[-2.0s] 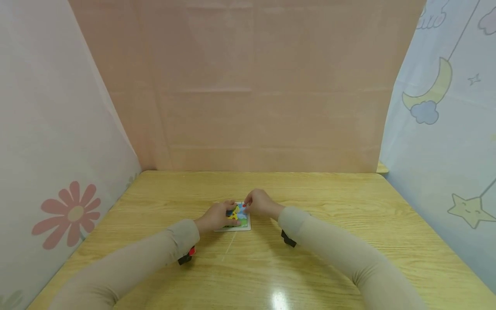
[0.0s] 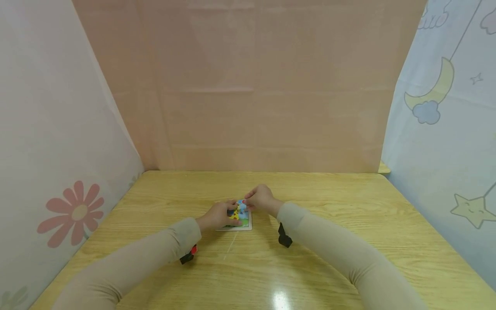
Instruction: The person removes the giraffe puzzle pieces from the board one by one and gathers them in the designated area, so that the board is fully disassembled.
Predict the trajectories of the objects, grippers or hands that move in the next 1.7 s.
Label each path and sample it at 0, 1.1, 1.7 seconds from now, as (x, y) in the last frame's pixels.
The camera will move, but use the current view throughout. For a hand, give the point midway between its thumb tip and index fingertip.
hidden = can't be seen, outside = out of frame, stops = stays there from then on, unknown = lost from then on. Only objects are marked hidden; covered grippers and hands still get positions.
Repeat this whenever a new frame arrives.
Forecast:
blue puzzle piece with red spot: (242, 204) (255, 193) (265, 188)
right hand: (248, 204) (260, 191) (273, 186)

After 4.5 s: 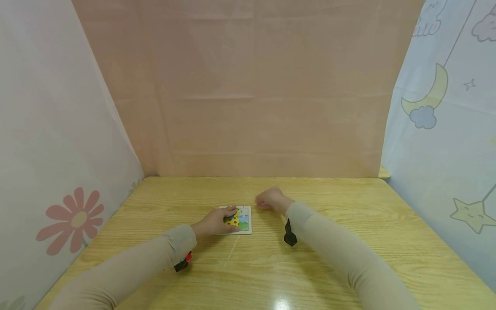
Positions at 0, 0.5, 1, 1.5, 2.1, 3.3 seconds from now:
light blue puzzle piece: (243, 219) (243, 219) (243, 219) (243, 219) (243, 217) (262, 194)
right hand: (259, 202) (253, 210) (250, 215) (249, 220) (250, 217) (270, 193)

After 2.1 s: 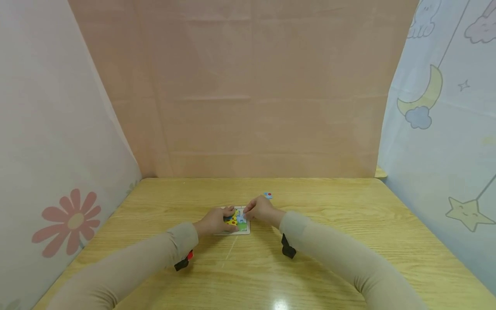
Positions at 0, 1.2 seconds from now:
light blue puzzle piece: (241, 217) (260, 194)
right hand: (248, 217) (267, 193)

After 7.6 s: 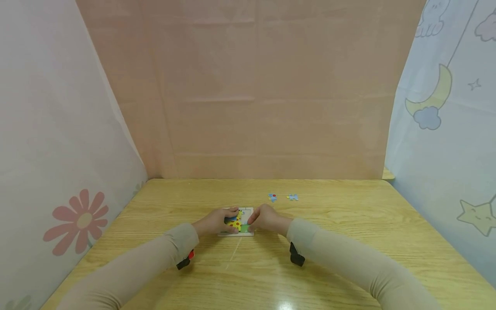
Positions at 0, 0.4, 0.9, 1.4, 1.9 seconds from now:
green puzzle piece: (245, 228) (245, 228) (245, 226) (253, 220) (267, 207)
right hand: (252, 231) (251, 230) (250, 224) (258, 217) (271, 206)

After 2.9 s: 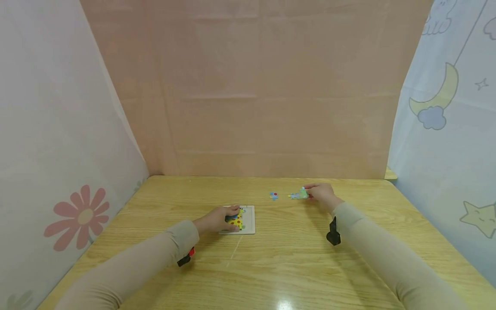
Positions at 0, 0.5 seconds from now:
green puzzle piece: (303, 193) (317, 195)
right hand: (311, 192) (326, 194)

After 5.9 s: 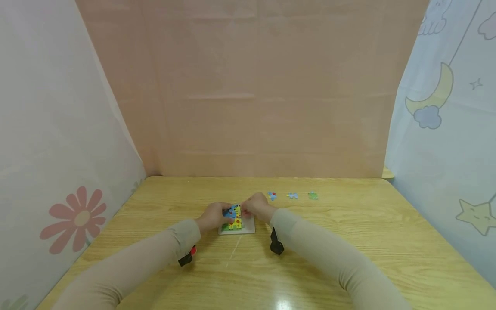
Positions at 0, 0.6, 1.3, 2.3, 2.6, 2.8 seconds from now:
blue and yellow giraffe head puzzle piece: (236, 208) (236, 209) (236, 209) (236, 208) (242, 202) (250, 199)
right hand: (244, 210) (243, 211) (241, 209) (243, 208) (249, 202) (257, 199)

